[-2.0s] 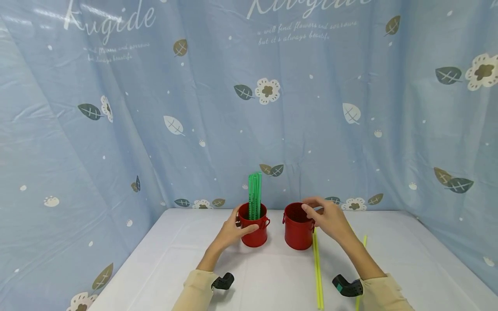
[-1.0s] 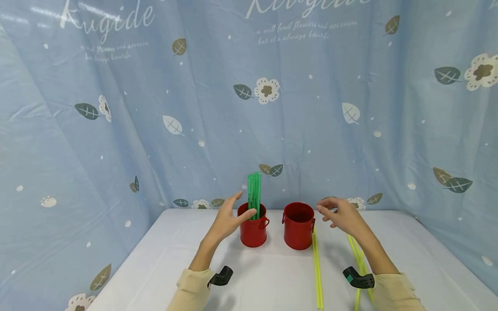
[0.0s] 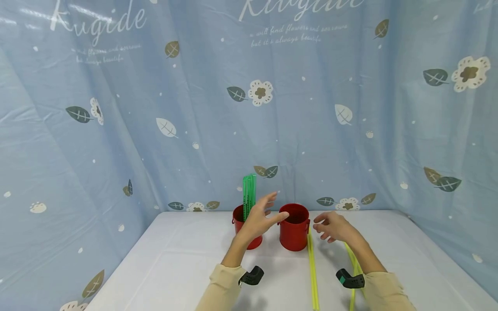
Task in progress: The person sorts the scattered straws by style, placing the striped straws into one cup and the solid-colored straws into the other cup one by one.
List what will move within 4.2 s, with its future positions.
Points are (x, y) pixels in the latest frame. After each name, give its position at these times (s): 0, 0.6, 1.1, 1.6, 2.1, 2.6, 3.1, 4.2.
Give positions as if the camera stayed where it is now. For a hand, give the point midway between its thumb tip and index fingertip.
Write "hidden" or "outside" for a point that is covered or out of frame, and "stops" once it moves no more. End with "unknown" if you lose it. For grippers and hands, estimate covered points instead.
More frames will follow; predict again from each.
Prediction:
yellow straw: (314, 267) (314, 267) (314, 267) (315, 267) (321, 263) (323, 254) (323, 242) (315, 219)
left hand: (282, 204) (292, 208) (292, 213) stops
right hand: (315, 227) (313, 239) (310, 244) (310, 248) (315, 244) (315, 235) (318, 224) (314, 200)

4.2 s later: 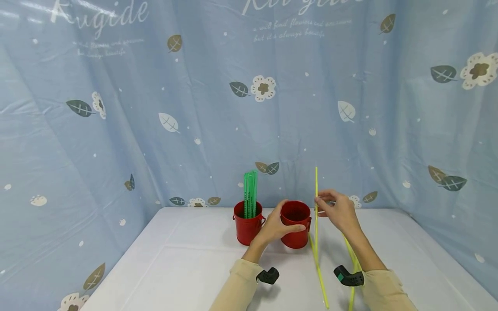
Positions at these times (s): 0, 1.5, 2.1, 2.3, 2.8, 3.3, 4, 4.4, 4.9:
yellow straw: (317, 217) (305, 177) (300, 193) (300, 197) (299, 201) stops
right hand: (316, 198) (306, 166) (300, 184) (300, 188) (298, 194) (299, 196) (306, 196) (315, 206) (312, 236)

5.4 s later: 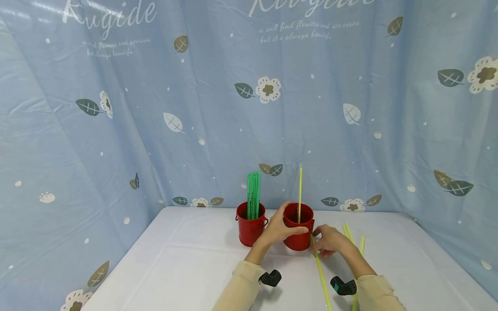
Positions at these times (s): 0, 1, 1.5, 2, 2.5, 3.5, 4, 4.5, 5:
yellow straw: (321, 270) (324, 270) (325, 271) (324, 264) (327, 261) (326, 234) (324, 225) (323, 215) (321, 193)
right hand: (312, 246) (314, 247) (315, 246) (317, 244) (321, 239) (324, 214) (324, 207) (324, 199) (324, 178)

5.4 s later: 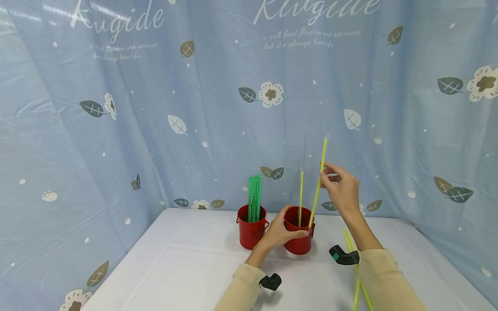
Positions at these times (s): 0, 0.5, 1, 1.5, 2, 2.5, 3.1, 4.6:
yellow straw: (318, 184) (316, 183) (313, 195) (309, 201) (306, 205) stops
right hand: (323, 169) (319, 168) (316, 179) (312, 190) (309, 195) (308, 197) (311, 201) (332, 214)

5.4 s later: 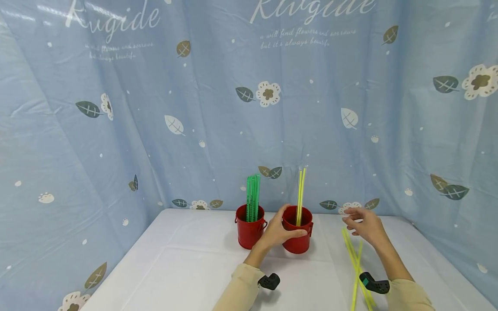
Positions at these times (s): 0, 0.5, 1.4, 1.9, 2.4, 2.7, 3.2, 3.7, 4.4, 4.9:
yellow straw: (356, 278) (356, 278) (356, 278) (358, 280) (360, 281) (360, 281) (362, 280) (364, 279) (363, 272) (360, 267)
right hand: (345, 218) (354, 230) (363, 244) (363, 247) (362, 249) (362, 249) (362, 250) (363, 246) (359, 237) (353, 229)

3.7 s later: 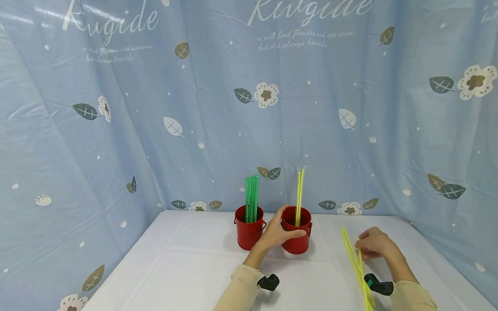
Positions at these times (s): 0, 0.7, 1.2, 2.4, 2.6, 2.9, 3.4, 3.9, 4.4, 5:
yellow straw: (363, 278) (362, 272) (359, 266) (338, 257) (334, 248) (325, 232) (312, 202) (309, 185) (307, 190) (304, 205)
right hand: (362, 246) (358, 237) (351, 229) (329, 213) (325, 205) (318, 190) (311, 165) (313, 148) (313, 153) (308, 176)

